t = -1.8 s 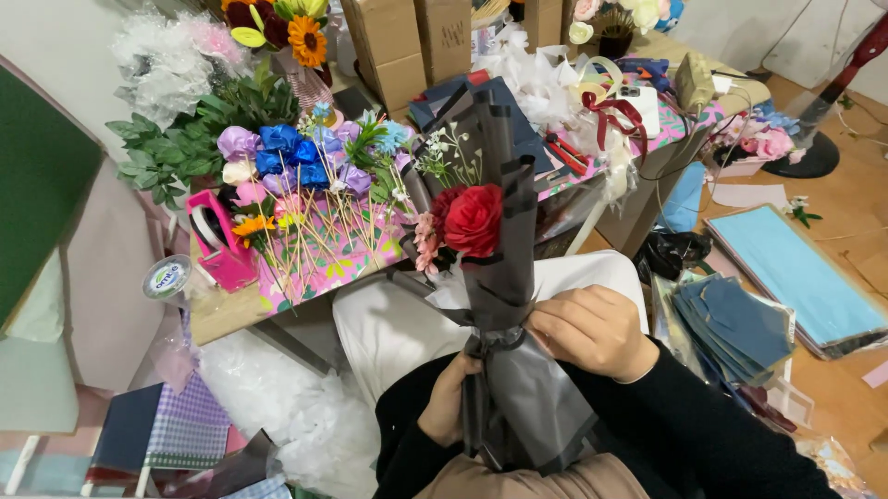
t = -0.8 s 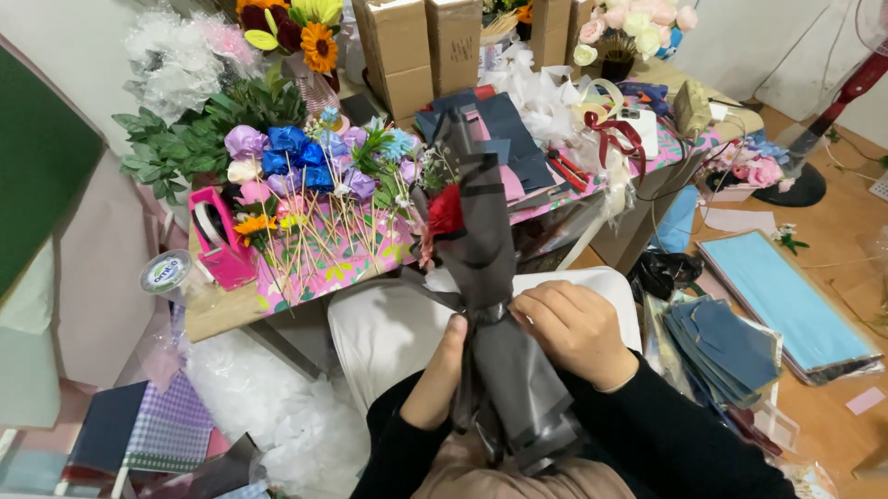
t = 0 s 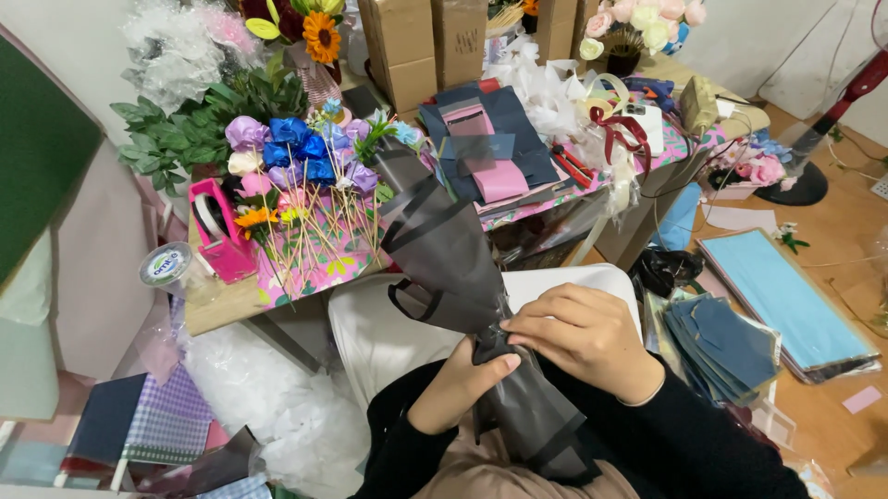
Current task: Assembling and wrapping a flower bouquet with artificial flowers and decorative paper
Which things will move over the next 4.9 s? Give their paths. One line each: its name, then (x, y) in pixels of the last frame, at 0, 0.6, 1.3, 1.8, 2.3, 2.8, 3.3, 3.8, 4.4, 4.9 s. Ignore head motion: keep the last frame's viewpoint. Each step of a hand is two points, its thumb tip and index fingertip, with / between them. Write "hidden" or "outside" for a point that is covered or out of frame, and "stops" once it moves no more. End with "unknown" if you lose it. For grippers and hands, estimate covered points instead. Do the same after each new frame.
flower bouquet in black wrap: (458, 277) (478, 277) (481, 276) (498, 278) (492, 283) (492, 277) (518, 279) (499, 275) stops
left hand: (514, 355)/(513, 319) (524, 358)/(513, 325) (516, 358)/(506, 320) (533, 366)/(495, 343) (527, 358)/(489, 334) (524, 362)/(490, 323) (514, 361)/(487, 329) (525, 354)/(512, 345) (500, 344)/(499, 342) (473, 334)/(478, 343)
right hand: (511, 337)/(509, 324) (538, 301)/(526, 321) (547, 316)/(519, 321) (535, 330)/(514, 335) (517, 319)/(500, 331) (526, 345)/(542, 285) (541, 346)/(524, 309) (510, 368)/(514, 315) (504, 357)/(507, 303) (501, 355)/(499, 304)

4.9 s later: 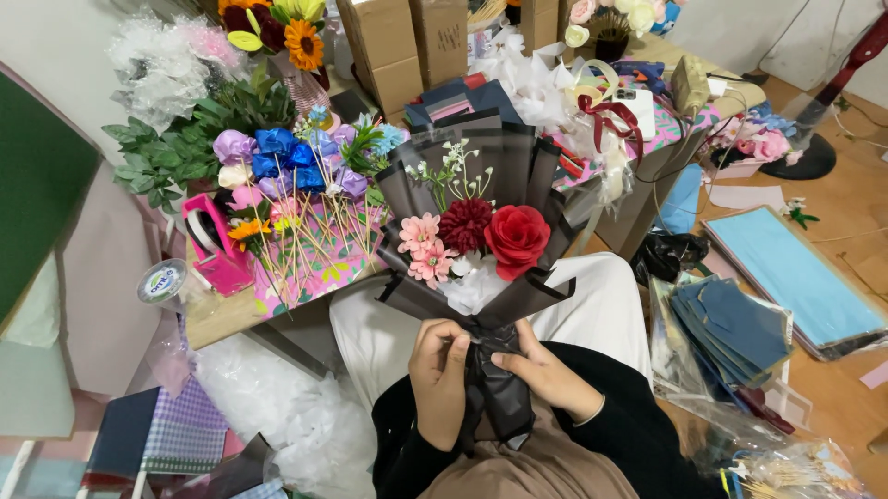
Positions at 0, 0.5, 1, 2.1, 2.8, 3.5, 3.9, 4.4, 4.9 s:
flower bouquet in black wrap: (481, 273) (482, 272) (481, 273) (460, 277) (440, 277) (400, 304) (474, 351) (476, 347) (484, 339)
translucent black wrapping sheet: hidden hidden hidden (507, 390) (509, 394) (516, 323) (529, 300) (524, 278) (516, 298)
left hand: (462, 334)/(468, 343) (444, 330)/(449, 333) (433, 329)/(438, 332) (459, 334)/(428, 306) (438, 320)/(409, 295) (391, 339)/(369, 312) (446, 354)/(457, 322) (423, 366)/(457, 351) (495, 281)/(492, 273)
right hand: (494, 353)/(491, 302) (499, 352)/(503, 296) (499, 354)/(502, 299) (508, 368)/(511, 367) (523, 390)/(545, 406) (531, 314)/(522, 307) (546, 291)/(546, 285) (545, 275)/(540, 276) (518, 280)/(510, 280)

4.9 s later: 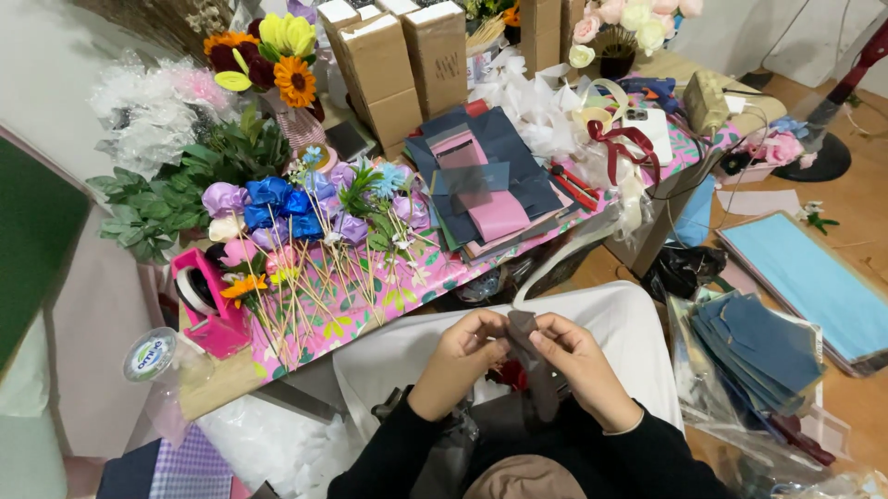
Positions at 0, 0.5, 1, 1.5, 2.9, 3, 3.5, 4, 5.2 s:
translucent black wrapping sheet: (531, 358) (488, 227) (483, 186) (480, 194) (475, 181) stops
left hand: (508, 342)/(504, 332) (446, 213)/(422, 202) (497, 208)/(480, 185) (501, 211)/(466, 188) (456, 420)/(450, 416) (454, 429)/(443, 412) (447, 414)/(443, 416) (446, 400)/(442, 393) (446, 382)/(442, 385)
right hand: (533, 336)/(524, 335) (524, 202)/(546, 189) (519, 177)/(507, 163) (502, 183)/(500, 168) (476, 432)/(469, 412) (476, 433)/(469, 415) (475, 436)/(467, 424) (480, 436)/(470, 429) (488, 433)/(473, 430)

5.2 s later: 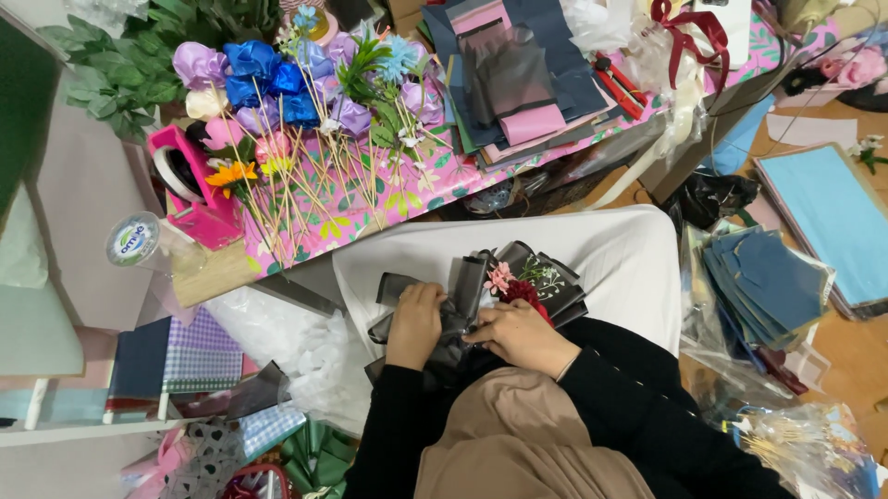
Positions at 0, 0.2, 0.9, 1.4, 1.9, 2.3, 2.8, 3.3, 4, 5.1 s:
flower bouquet in black wrap: (491, 304) (490, 301) (556, 274) (696, 274) (661, 299) (659, 295) (650, 307) (653, 311) (647, 312) (644, 307)
translucent black wrapping sheet: hidden hidden hidden hidden hidden hidden (532, 260) (544, 261) (558, 258) (598, 236)
translucent black wrapping sheet: hidden hidden hidden hidden hidden hidden hidden hidden (514, 274) (514, 256)
right hand: (485, 348)/(470, 344) (482, 350)/(473, 342) (490, 293)/(496, 304) (594, 297)/(601, 297) (593, 318)/(599, 298) (592, 318)/(589, 301) (581, 309)/(583, 304) (593, 295)/(596, 295) (617, 275)/(611, 276) (662, 258)/(647, 260)

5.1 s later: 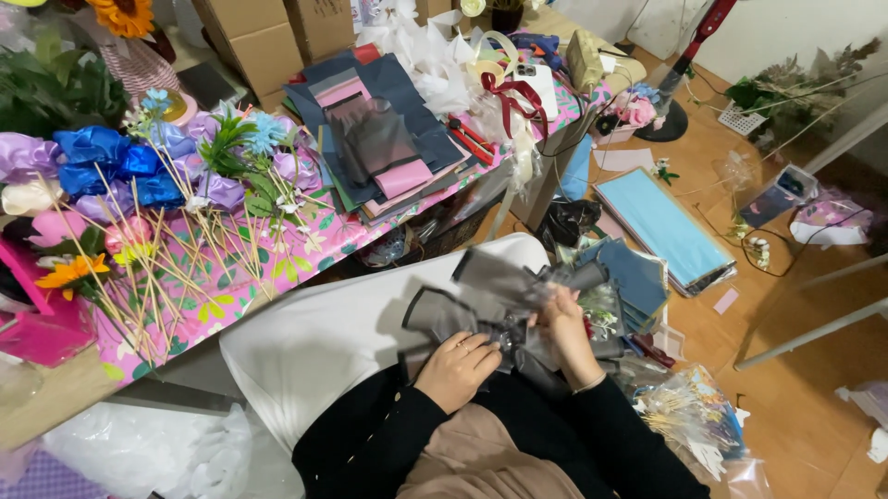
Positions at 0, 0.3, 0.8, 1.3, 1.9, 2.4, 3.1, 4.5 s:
translucent black wrapping sheet: (499, 277) (569, 247) (493, 295) (491, 353) (474, 341) (373, 225) (372, 141) (372, 125)
translucent black wrapping sheet: (436, 313) (432, 329) (417, 320) stops
crumpled piece of clear tape: hidden hidden hidden hidden (534, 282) (618, 228) hidden hidden
left hand: (490, 358)/(494, 357) (479, 356)/(490, 351) (471, 333)/(473, 321) (467, 328)/(474, 327) (427, 310)/(418, 328) (323, 197)/(316, 207) (346, 128)/(334, 101) (390, 150)/(377, 136)
right hand: (552, 286)/(542, 290) (604, 263)/(597, 274) (530, 305)/(528, 310) (528, 321)/(527, 331) (549, 271)/(549, 273) (629, 236)/(629, 235) (380, 140)/(379, 138) (479, 131)/(489, 102)

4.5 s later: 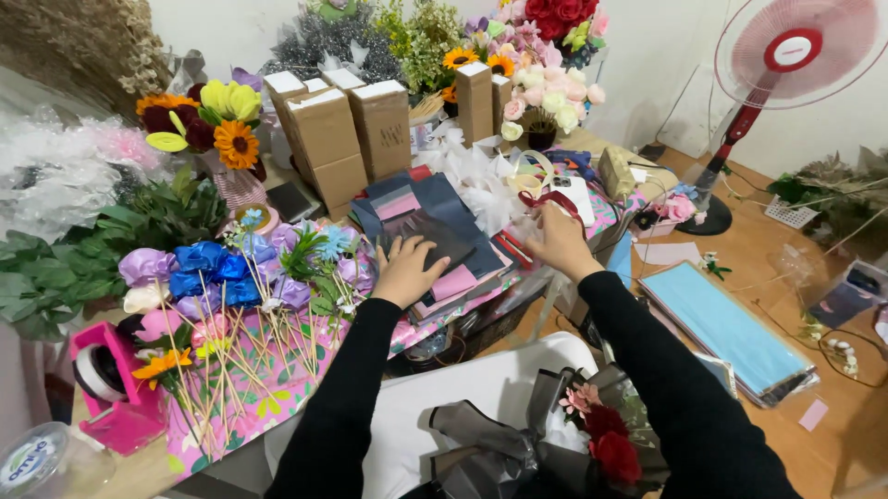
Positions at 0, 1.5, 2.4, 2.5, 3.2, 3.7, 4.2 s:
flower bouquet in black wrap: (565, 437) (599, 463) stops
translucent black wrapping sheet: (433, 241) (424, 265) stops
translucent black wrapping sheet: (472, 426) (488, 417) (472, 463) (479, 459) (495, 437) (510, 419) (464, 375)
left hand: (448, 262)/(435, 248) (512, 466)/(526, 455) (531, 487)/(536, 485) (537, 489)/(539, 488) (526, 490)/(529, 486) (524, 476)/(523, 473) (467, 411)/(470, 408)
right hand: (526, 242)/(534, 217) outside/(551, 481) (551, 495)/(555, 484) (551, 495)/(556, 486) (550, 498)/(556, 493) (551, 496)/(557, 494) (562, 497)/(566, 494)

